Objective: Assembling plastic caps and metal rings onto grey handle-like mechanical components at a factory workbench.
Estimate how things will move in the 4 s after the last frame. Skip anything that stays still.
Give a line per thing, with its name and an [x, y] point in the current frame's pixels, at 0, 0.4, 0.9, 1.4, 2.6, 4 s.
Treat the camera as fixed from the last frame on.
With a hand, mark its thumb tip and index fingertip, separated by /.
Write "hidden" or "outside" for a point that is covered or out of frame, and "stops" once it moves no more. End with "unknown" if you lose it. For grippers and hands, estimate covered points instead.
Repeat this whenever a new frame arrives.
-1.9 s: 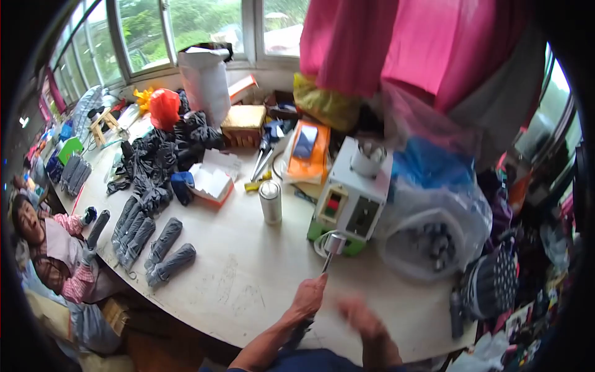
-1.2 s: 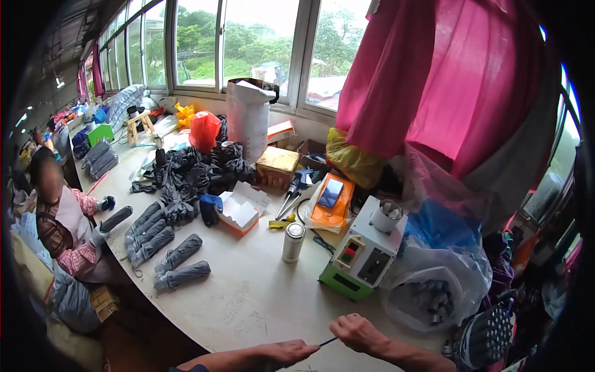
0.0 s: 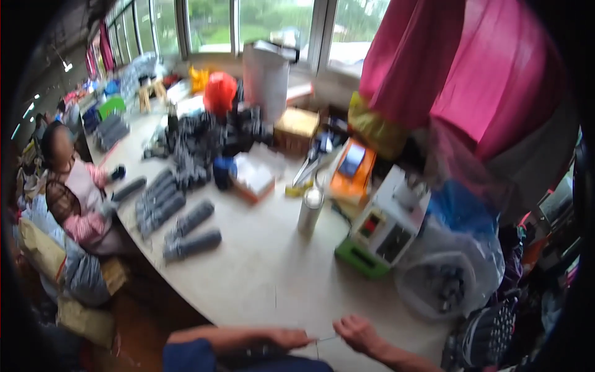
grey folded umbrella: hidden [249, 328] [254, 352] [243, 331] [305, 348] [307, 299]
silver umbrella handle with strap: [344, 333] [336, 341] [334, 341] [328, 350] [380, 303] [294, 335]
left hand: [313, 348]/[302, 353] [316, 342]/[296, 345] [309, 350]/[296, 353] [312, 349]/[292, 350] [331, 351]/[343, 341] [292, 321]/[305, 316]
right hand: [340, 343]/[337, 335] [336, 346]/[335, 339] [329, 351]/[328, 340] [326, 356]/[325, 346] [361, 298]/[359, 295] [437, 341]/[443, 342]

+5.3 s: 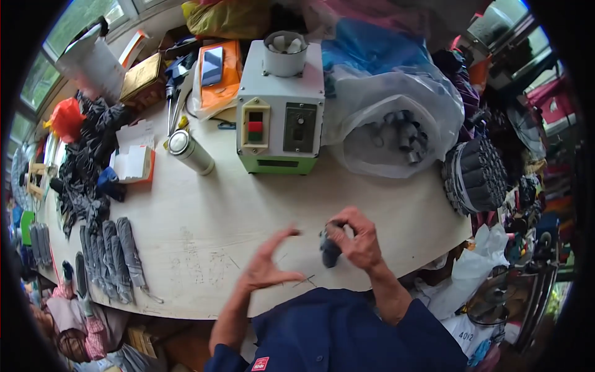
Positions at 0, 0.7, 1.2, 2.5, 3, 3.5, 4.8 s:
grey folded umbrella: [330, 247] [313, 268] [295, 263] [283, 265] [276, 296] [277, 298] [281, 299]
silver umbrella handle with strap: hidden hidden hidden [312, 243] [331, 198] [314, 211] [292, 227]
left hand: [300, 272]/[290, 228] [335, 254]/[338, 239] [299, 242]/[314, 239] [304, 240]/[305, 231] [291, 252]/[299, 259] [295, 254]/[289, 273] [296, 244]/[295, 264]
right hand: [334, 229]/[335, 222] [431, 150]/[422, 149] [379, 125]/[386, 118] [294, 262]/[303, 220] [315, 222]/[320, 178] [325, 225]/[313, 179] [293, 215]/[280, 208]

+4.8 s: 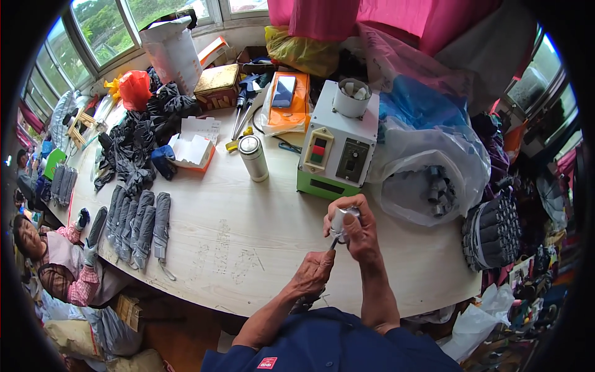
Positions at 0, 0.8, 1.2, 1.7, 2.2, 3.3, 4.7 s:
grey folded umbrella: [306, 296] [305, 291] [279, 305] [255, 298] [274, 307] hidden [230, 309]
silver umbrella handle with strap: [343, 224] [326, 201] [344, 227] [344, 247] [347, 257] [338, 284] [326, 291]
left hand: [332, 251]/[325, 271] [324, 230]/[324, 247] [321, 252]/[311, 273] [320, 267]/[306, 282] [326, 273]/[309, 286] [317, 298]/[305, 306] [302, 301]/[300, 298]
right hand: [347, 213]/[337, 207] [362, 196]/[338, 179] [359, 230]/[342, 217] [343, 247]/[341, 242] [342, 257]/[343, 252] [337, 295]/[331, 286] [323, 294]/[321, 289]

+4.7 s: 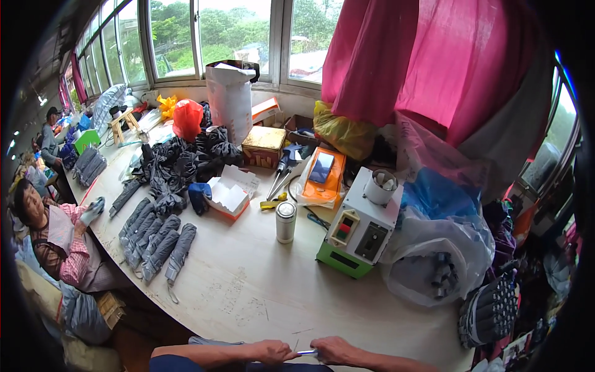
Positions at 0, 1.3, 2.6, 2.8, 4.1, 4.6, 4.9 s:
grey folded umbrella: [223, 347] [312, 345] [190, 252] [182, 247] [177, 253] stops
silver umbrella handle with strap: [321, 352] [354, 301] hidden hidden [167, 279] stops
steel thermos flask: [285, 226] [285, 226] [285, 226] [285, 226] [299, 296] [238, 329] [209, 346]
steel thermos lid: [285, 210] [285, 210] [285, 210] [285, 210] [307, 286] [235, 324] [199, 343]
left hand: [296, 357]/[294, 354] [340, 340]/[332, 340] [193, 270]/[194, 256] [178, 259]/[179, 248] [315, 301]/[301, 283] [261, 332]/[246, 315] [232, 345]/[212, 328]
right hand: [317, 353]/[316, 349] [314, 326]/[307, 313] [319, 310]/[323, 305] [295, 276]/[302, 261] [292, 293]/[308, 278] [236, 342]/[227, 312] [208, 353]/[192, 333]

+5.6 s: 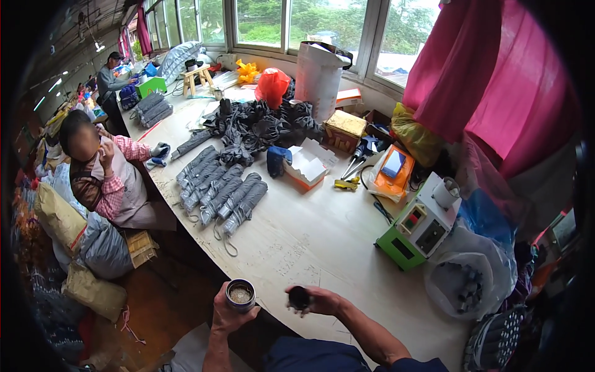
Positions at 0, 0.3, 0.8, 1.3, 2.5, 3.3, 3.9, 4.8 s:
steel thermos flask: [239, 299] [273, 284] [364, 281] [409, 304] [430, 309] [425, 312] [423, 310] [423, 306]
steel thermos lid: [298, 298] [368, 312] [405, 329] [405, 332] [404, 331] [405, 329] [406, 331] [410, 330]
left hand: [258, 308]/[243, 288] [294, 296]/[280, 272] [384, 300]/[386, 254] [412, 316]/[435, 268] [449, 313]/[450, 285] [451, 303]/[447, 283] [451, 297]/[448, 280] [438, 304]/[460, 270]
right hand: [309, 288]/[287, 292] [378, 299]/[358, 311] [419, 322]/[400, 320] [417, 328]/[401, 320] stops

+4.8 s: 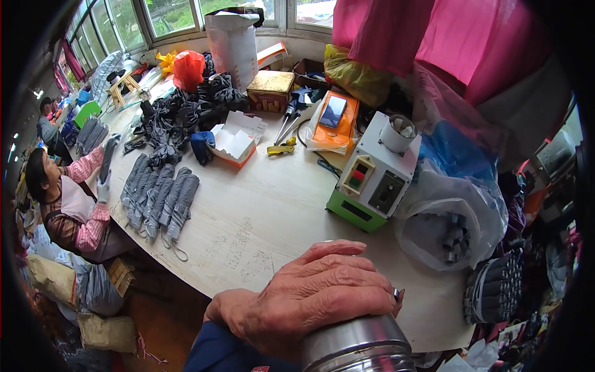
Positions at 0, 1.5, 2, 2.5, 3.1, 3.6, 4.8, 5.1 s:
steel thermos flask: [351, 330] [351, 316] [361, 325] [373, 326] [376, 315] [367, 306] [367, 315] [369, 309]
left hand: [364, 339]/[392, 299] [375, 346]/[429, 333] [394, 356]/[445, 357] [408, 365]/outside [406, 349]/[445, 342] [381, 303]/[421, 264] [401, 308]/[432, 275] [392, 303]/[421, 268]

